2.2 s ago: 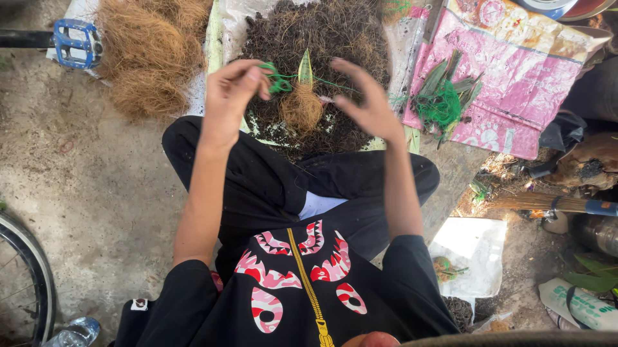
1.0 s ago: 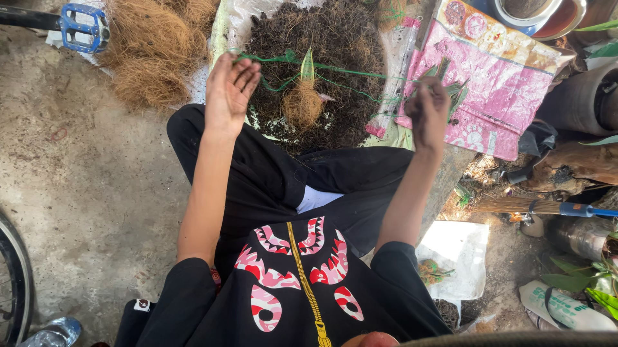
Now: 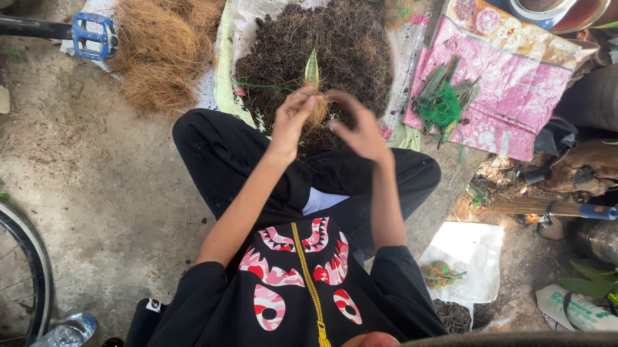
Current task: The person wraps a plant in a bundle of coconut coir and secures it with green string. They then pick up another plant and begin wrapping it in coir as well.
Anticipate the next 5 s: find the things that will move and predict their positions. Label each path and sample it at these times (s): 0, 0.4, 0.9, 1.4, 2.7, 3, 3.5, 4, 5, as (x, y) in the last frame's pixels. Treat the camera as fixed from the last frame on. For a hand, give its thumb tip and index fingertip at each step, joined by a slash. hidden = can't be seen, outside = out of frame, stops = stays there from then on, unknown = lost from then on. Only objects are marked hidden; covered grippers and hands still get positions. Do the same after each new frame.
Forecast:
snake plant in coconut coir ball: (313, 102) (313, 102) (313, 102) (313, 102) (315, 101) (341, 150) (331, 122) (318, 104) (338, 166)
length of green string: (275, 88) (327, 103) (327, 100) (311, 99) (338, 126) (329, 145) (326, 125) (318, 143) (344, 170)
left hand: (311, 99)/(319, 96) (292, 90)/(301, 92) (286, 86)/(292, 85) (294, 91)/(288, 84) (314, 103)/(306, 85) (327, 171)/(343, 125) (336, 150)/(319, 100) (301, 115)/(300, 92) (335, 194)/(328, 102)
right hand: (335, 125)/(337, 99) (355, 113)/(350, 117) (418, 120)/(436, 109) (321, 110)/(318, 107) (355, 137)/(353, 135) (379, 115)/(379, 111) (376, 110)/(384, 109) (323, 167)/(325, 166) (395, 165)/(408, 145)

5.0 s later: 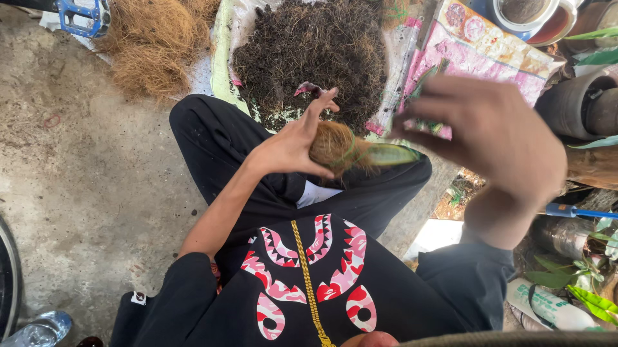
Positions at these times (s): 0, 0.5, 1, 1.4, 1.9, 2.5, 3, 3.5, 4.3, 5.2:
snake plant in coconut coir ball: (341, 149) (347, 158) (282, 131) (243, 62) (230, 55) (317, 107) (304, 178) (343, 116) (311, 74) (351, 158)
length of green string: (348, 151) (343, 150) (340, 98) (318, 80) (291, 139) (359, 104) (351, 139) (352, 76) (331, 124) (346, 148)
left hand: (334, 179)/(333, 88) (332, 194)/(340, 100) (259, 158)/(284, 98) (223, 74)/(234, 52) (214, 61)/(223, 47) (308, 123)/(298, 91) (274, 188)/(319, 150) (348, 139)/(334, 91) (289, 81)/(309, 75) (339, 175)/(343, 89)
right hand: (401, 142)/(413, 124) (361, 95)/(374, 100) (439, 68)/(443, 75) (415, 108)/(415, 107) (345, 215)/(343, 208) (452, 24)/(466, 16) (390, 74)/(397, 72) unknown

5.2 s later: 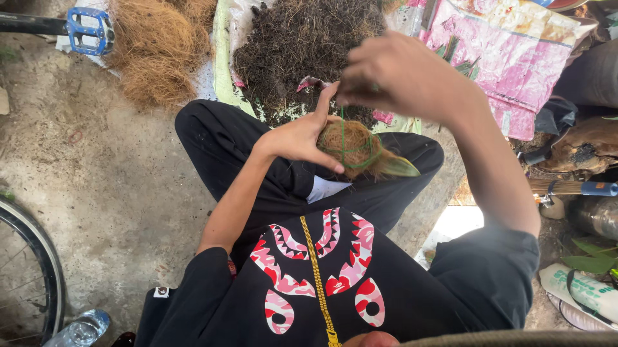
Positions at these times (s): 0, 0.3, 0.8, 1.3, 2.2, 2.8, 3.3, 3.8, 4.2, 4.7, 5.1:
snake plant in coconut coir ball: (353, 149) (334, 98) (330, 77) (323, 84) outside outside outside stops
length of green string: (344, 140) (333, 98) (325, 83) (317, 94) outside outside outside hidden hidden hidden hidden
tangled bundle of green string: (437, 87) (437, 87) (437, 87) (437, 87) (437, 87) (437, 87) (437, 87) (437, 87) (424, 80) (420, 96) (417, 101)
left hand: (341, 168)/(339, 79) (325, 132)/(316, 72) (328, 105)/(310, 73) (326, 94)/(292, 60) (387, 5)/outside unknown
right hand: (352, 107)/(354, 96) (363, 95)/(362, 81) (341, 116)/(351, 95) (322, 123)/(340, 95) (382, 22)/outside outside outside (450, 61)/(461, 51) (433, 75)/(437, 74) (422, 54)/(436, 54) (410, 69)/(433, 63)

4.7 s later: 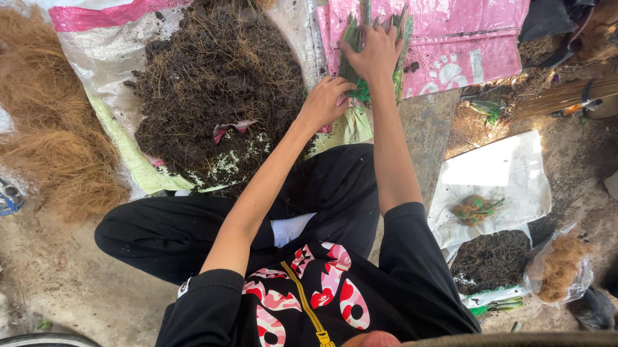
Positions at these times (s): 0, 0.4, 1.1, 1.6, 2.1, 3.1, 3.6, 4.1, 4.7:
tangled bundle of green string: (363, 89) (366, 89) (366, 89) (385, 64) (375, 46) (324, 53) stops
broad yellow-edged snake plant cutting: (348, 46) (350, 46) (303, 70) (190, 136) (200, 134) (180, 137) (178, 139) (175, 143) (174, 146)
left hand: (344, 102)/(351, 89) (334, 85)/(335, 69) (318, 77)/(317, 63) (204, 139)/(208, 126) (229, 139)/(223, 118) (216, 139)/(205, 124) (217, 140)/(207, 125) (217, 143)/(206, 128) (209, 139)/(207, 128)
right hand: (343, 46)/(359, 37) (342, 60)/(364, 42) (315, 62)/(314, 50) (377, 69)/(415, 59) (370, 52)/(384, 34) (234, 117)/(232, 82) (262, 102)/(255, 83) (228, 130)/(226, 94) (244, 122)/(240, 114)

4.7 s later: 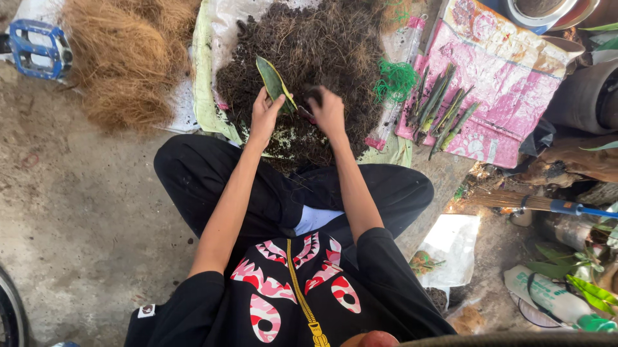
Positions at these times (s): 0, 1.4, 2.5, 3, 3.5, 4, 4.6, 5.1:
broad yellow-edged snake plant cutting: (274, 84) (264, 88) (253, 89) (252, 86) (255, 86) (256, 85) (260, 86) (272, 91)
left hand: (283, 96)/(282, 86) (254, 83)/(263, 85) (261, 89)/(259, 81) (258, 88)/(257, 80) (261, 86)/(263, 77) (268, 87)/(266, 73) (266, 84)/(275, 77) (264, 85)/(287, 81)
right hand: (312, 99)/(312, 90) (291, 75)/(292, 49) (274, 81)/(276, 49) (304, 55)/(309, 44) (319, 60)/(321, 44) (306, 72)/(309, 48) (295, 109)/(292, 95) (311, 101)/(307, 88)

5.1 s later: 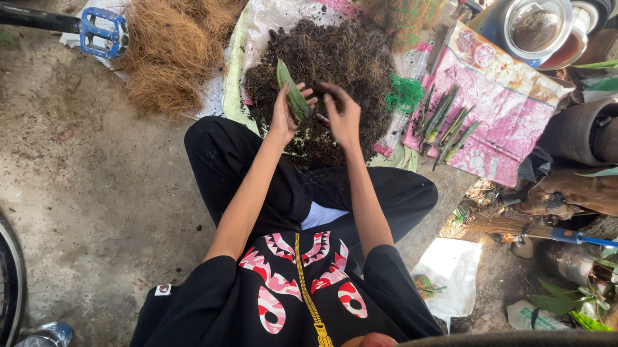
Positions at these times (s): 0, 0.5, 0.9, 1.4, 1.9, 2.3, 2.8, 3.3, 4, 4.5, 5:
broad yellow-edged snake plant cutting: (292, 92) (281, 85) (261, 51) (259, 69) (259, 67) (259, 65) (260, 64) (262, 65) (265, 64) (267, 66) (266, 60)
clump of dark soil: (323, 100) (298, 106) (275, 82) (276, 90) (277, 88) (277, 87) (278, 87) (279, 87) (279, 91) (276, 89) (274, 85)
left hand: (285, 85)/(305, 85) (293, 81)/(303, 92) (271, 55)/(276, 67) (278, 73)/(272, 67) (278, 73)/(274, 66) (278, 73)/(274, 66) (279, 72)/(274, 65) (280, 72)/(275, 65) (280, 74)/(280, 59) (258, 61)/(280, 59) (261, 63)/(283, 64)
right hand: (326, 99)/(324, 88) (337, 96)/(341, 86) (322, 110)/(324, 99) (294, 101)/(318, 73) (327, 82)/(330, 84) (326, 83)/(339, 69) (340, 79)/(343, 75) (330, 80)/(339, 81) (301, 97)/(311, 81) (309, 116)/(307, 105) (279, 83)/(276, 67)

